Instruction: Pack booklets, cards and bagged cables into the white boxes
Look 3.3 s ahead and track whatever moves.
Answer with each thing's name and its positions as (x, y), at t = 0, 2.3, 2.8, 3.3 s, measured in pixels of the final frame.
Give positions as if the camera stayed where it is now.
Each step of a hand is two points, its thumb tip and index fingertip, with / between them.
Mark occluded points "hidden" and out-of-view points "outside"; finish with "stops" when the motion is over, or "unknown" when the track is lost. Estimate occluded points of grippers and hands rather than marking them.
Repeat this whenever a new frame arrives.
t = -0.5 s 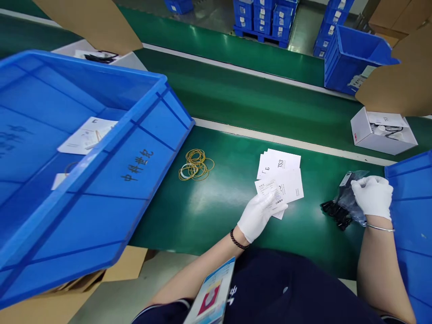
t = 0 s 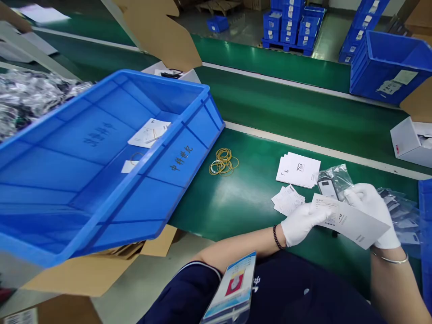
white TS3 booklet: (350, 221) hidden hidden (368, 234)
small white card: (330, 212) hidden hidden (327, 221)

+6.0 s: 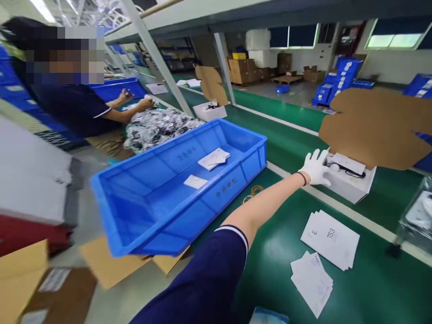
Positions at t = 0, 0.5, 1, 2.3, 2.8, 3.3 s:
white TS3 booklet: (334, 238) (334, 238) (334, 238) (282, 220) (280, 229) (334, 236)
small white card: (313, 281) (313, 281) (313, 281) (317, 266) (314, 254) (312, 240)
left hand: (332, 185)/(332, 170) (333, 186)/(344, 179) (330, 187)/(336, 176) (280, 226)/(282, 216) (276, 240)/(276, 221) (327, 254)/(330, 240)

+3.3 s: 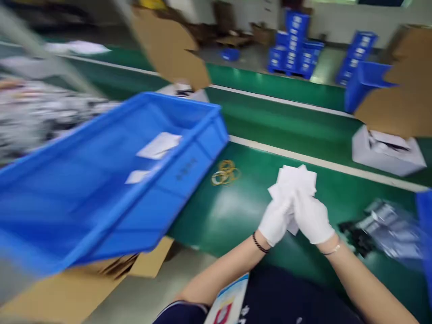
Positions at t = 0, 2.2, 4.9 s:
white TS3 booklet: (299, 182) hidden (266, 97)
right hand: (291, 205)/(286, 190) (345, 205)/(343, 213) unknown

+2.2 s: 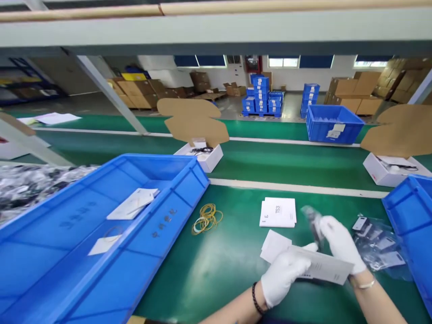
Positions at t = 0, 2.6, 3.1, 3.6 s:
bagged black cable: (315, 226) hidden (265, 155) (269, 164)

